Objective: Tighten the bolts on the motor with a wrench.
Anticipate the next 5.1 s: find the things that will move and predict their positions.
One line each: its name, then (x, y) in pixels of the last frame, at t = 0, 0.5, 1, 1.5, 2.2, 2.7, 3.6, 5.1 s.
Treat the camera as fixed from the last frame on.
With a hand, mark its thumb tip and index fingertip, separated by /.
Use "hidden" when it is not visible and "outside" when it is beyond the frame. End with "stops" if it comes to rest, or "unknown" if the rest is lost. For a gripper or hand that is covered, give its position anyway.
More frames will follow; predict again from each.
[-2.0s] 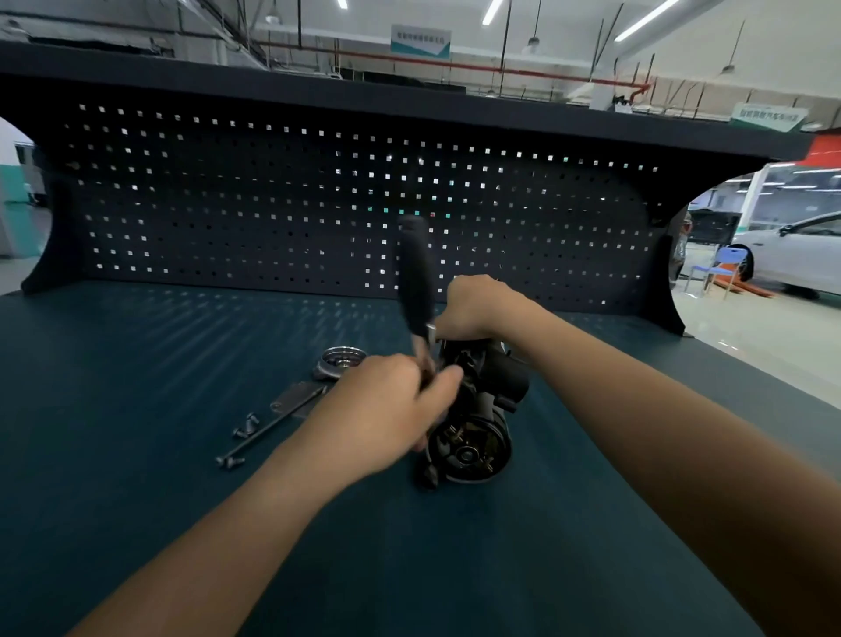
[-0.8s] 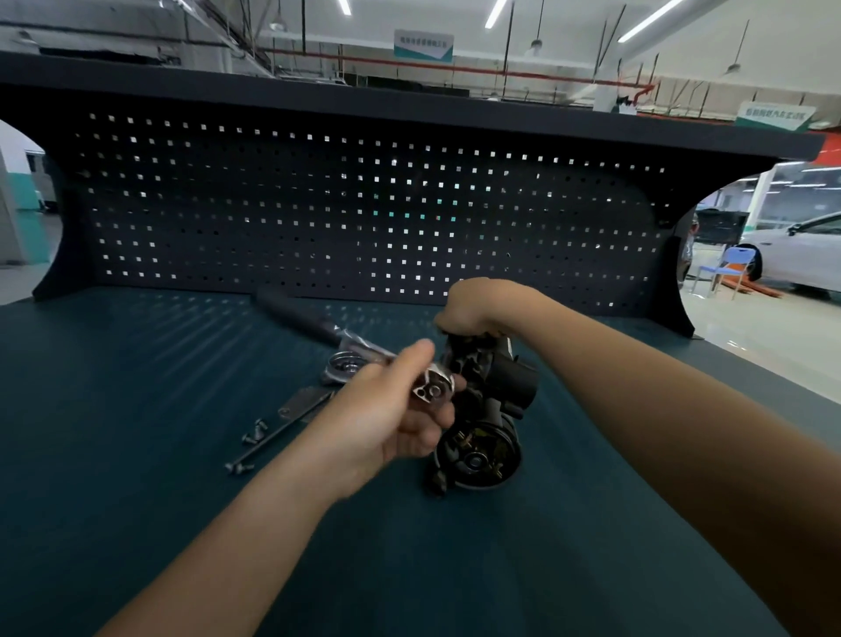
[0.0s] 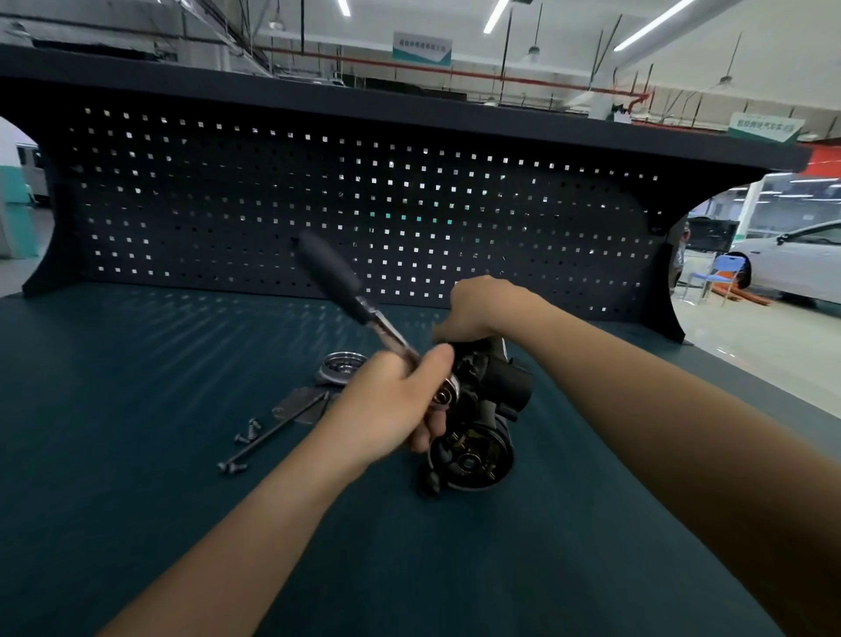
ratchet wrench with black handle and extension: (384, 330) (353, 388) (361, 372) (349, 360) (358, 376) (411, 362) (356, 348) (360, 368)
black and gray motor assembly: (477, 402) (479, 402) (479, 400) (476, 397) (483, 394) (486, 395) (481, 392) (492, 393)
left hand: (448, 339)/(454, 407) (430, 347)/(466, 380) (426, 349)/(459, 398) (429, 347)/(454, 393) (439, 365)/(463, 411) (471, 370)/(462, 419) (436, 335)/(466, 385) (439, 352)/(473, 403)
right hand: (435, 332)/(468, 329) (443, 319)/(464, 334) (443, 325)/(458, 332) (447, 333)/(481, 341) (476, 412)/(486, 327) (436, 316)/(482, 326) (506, 401)/(513, 362) (504, 420)/(535, 351)

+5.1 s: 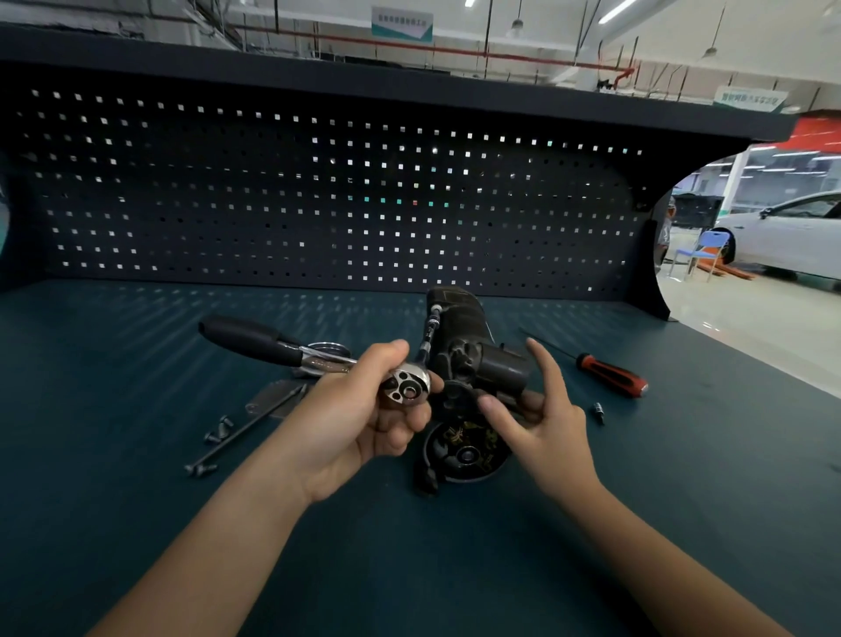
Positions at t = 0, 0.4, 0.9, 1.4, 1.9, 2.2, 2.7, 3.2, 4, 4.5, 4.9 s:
ratchet wrench with black handle and extension: (323, 361) (327, 368) (349, 405) (388, 370) (336, 435) (364, 396) (353, 443) (333, 424) (360, 356) (327, 378) (369, 345)
left hand: (410, 341)/(445, 393) (414, 347)/(449, 397) (434, 378)/(465, 419) (454, 368)/(449, 420) (434, 388)/(482, 428) (449, 374)/(482, 414) (423, 383)/(463, 408) (411, 367)/(444, 398) (433, 353)/(435, 414) (422, 345)/(448, 397) (439, 322)/(429, 394)
right hand: (481, 408)/(514, 335) (493, 387)/(531, 329) (499, 396)/(511, 347) (428, 302)/(472, 318) (427, 307)/(439, 313) (404, 338)/(457, 322) (437, 306)/(440, 321) (431, 305)/(434, 314) (422, 313)/(438, 312) (431, 309)/(446, 318) (421, 318)/(453, 330)

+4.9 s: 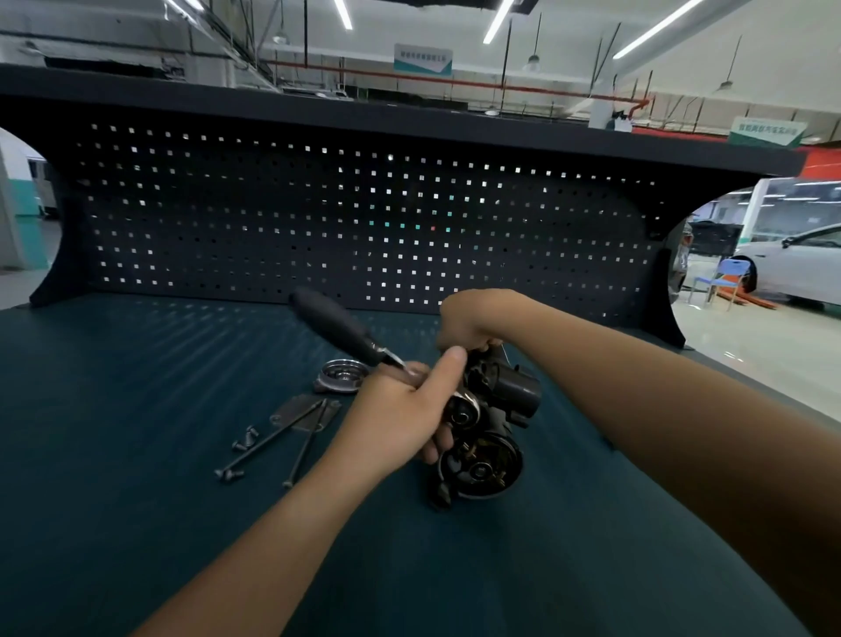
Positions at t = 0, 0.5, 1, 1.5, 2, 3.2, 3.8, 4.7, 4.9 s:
ratchet wrench with black handle and extension: (393, 361) (395, 344) (347, 371) (458, 370) (431, 362) (437, 374) (435, 365) (358, 407) (409, 380)
left hand: (457, 342)/(446, 409) (467, 357)/(450, 408) (424, 348)/(457, 388) (482, 388)/(429, 429) (475, 382)/(433, 433) (483, 378)/(447, 439) (479, 372)/(453, 442) (434, 343)/(477, 379) (477, 372)/(470, 420)
right hand: (439, 339)/(469, 351) (428, 347)/(464, 346) (443, 330)/(465, 347) (446, 333)/(463, 341) (440, 343)/(461, 334) (433, 345)/(455, 343) (438, 344)/(458, 343) (439, 329)/(458, 347) (437, 342)/(462, 341)

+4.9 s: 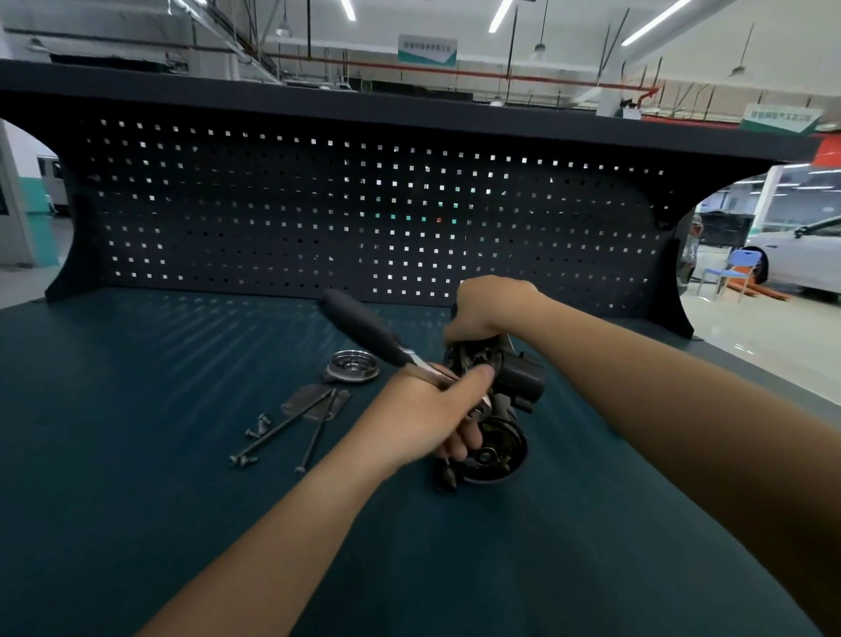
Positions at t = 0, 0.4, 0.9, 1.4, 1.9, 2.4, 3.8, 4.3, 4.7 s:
ratchet wrench with black handle and extension: (418, 366) (362, 378) (361, 377) (422, 354) (358, 397) (368, 374) (360, 370) (312, 364) (375, 426)
left hand: (486, 359)/(478, 405) (432, 323)/(464, 361) (427, 317)/(473, 349) (477, 364)/(450, 417) (430, 343)/(463, 366) (440, 341)/(464, 380) (428, 340)/(461, 371) (391, 351)/(424, 374) (412, 414)/(406, 411)
right hand: (445, 331)/(470, 330) (444, 316)/(464, 332) (442, 323)/(462, 334) (452, 316)/(461, 320) (450, 314)/(464, 325) (450, 317)/(461, 325) (457, 313)/(470, 322) (498, 274)/(510, 300) (502, 409)/(495, 329)

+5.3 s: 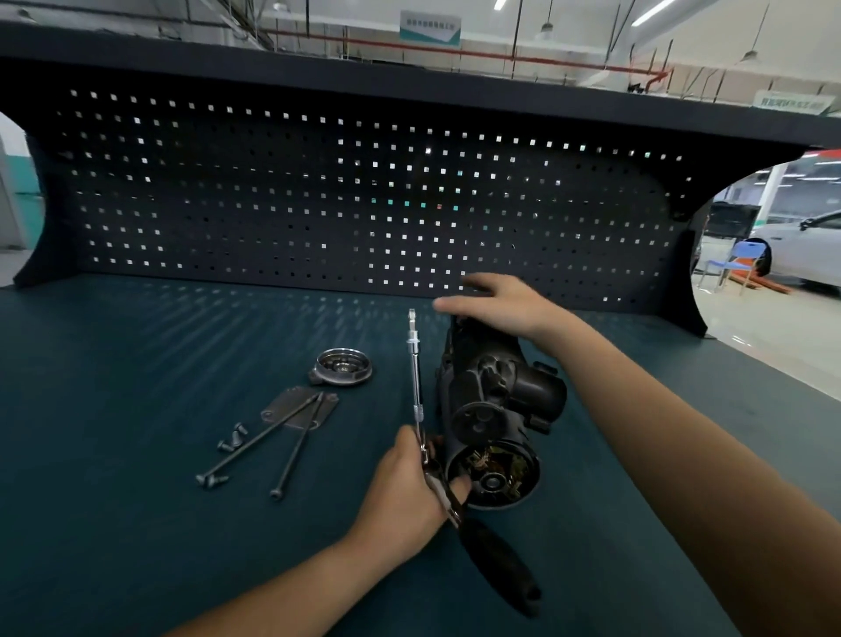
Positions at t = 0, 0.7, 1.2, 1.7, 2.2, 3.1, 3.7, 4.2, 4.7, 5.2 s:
ratchet wrench with black handle and extension: (444, 496) (457, 509) (434, 504) (433, 513) (448, 516) (351, 431) (448, 448) (477, 444) (454, 447) (465, 427)
black and gray motor assembly: (491, 401) (530, 420) (520, 436) (498, 445) (506, 454) (467, 401) (476, 389) stops
left hand: (468, 468)/(437, 451) (472, 470)/(445, 451) (444, 456)/(429, 448) (420, 451)/(424, 436) (430, 443)/(439, 432) (410, 418)/(377, 406) (492, 407)/(498, 460) (481, 433)/(491, 427) (456, 425)/(465, 438) (465, 400)/(477, 418)
right hand: (432, 305)/(453, 284) (532, 322)/(536, 310) (547, 339)/(549, 329) (550, 372)/(539, 367) (599, 388)/(601, 372) (483, 410)/(511, 374) (511, 395)/(501, 416) (506, 384)/(539, 429) (505, 392)/(528, 429) (510, 386)/(529, 432)

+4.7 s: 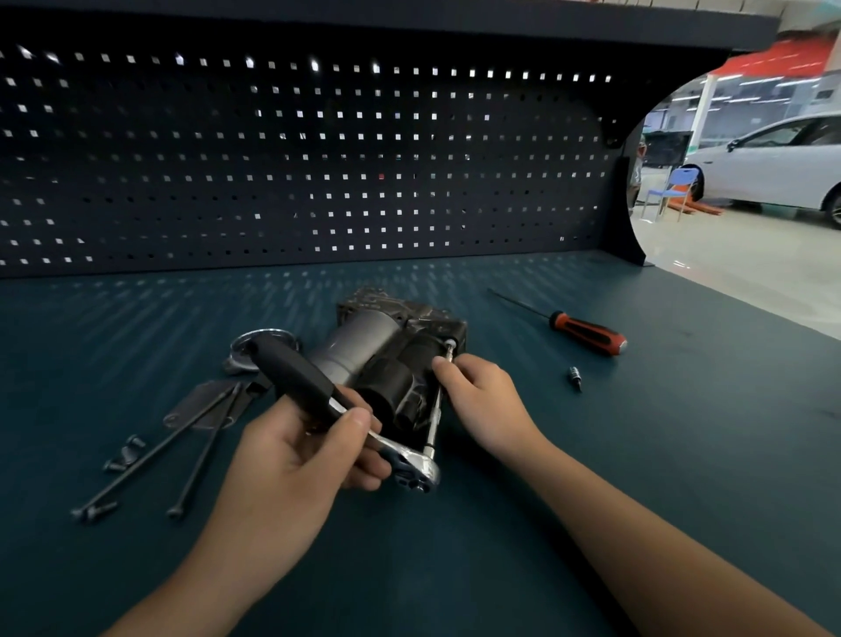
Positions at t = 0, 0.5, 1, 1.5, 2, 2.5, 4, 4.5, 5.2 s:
ratchet wrench with black handle and extension: (361, 431) (371, 406) (373, 429) (415, 381) (477, 454) (386, 381) (329, 351) (440, 402) (460, 435)
left hand: (363, 404)/(372, 419) (370, 375)/(382, 394) (384, 415)/(383, 418) (439, 356)/(416, 362) (510, 450)/(534, 438) (425, 312)/(411, 354) (279, 273)/(329, 324) (516, 389)/(490, 378) (547, 438)/(519, 409)
right hand: (434, 354)/(460, 389) (439, 347)/(462, 393) (436, 349)/(459, 391) (435, 335)/(452, 385) (432, 345)/(435, 390) (437, 339)/(452, 395) (439, 346)/(461, 377) (430, 365)/(452, 391) (428, 363)/(455, 388)

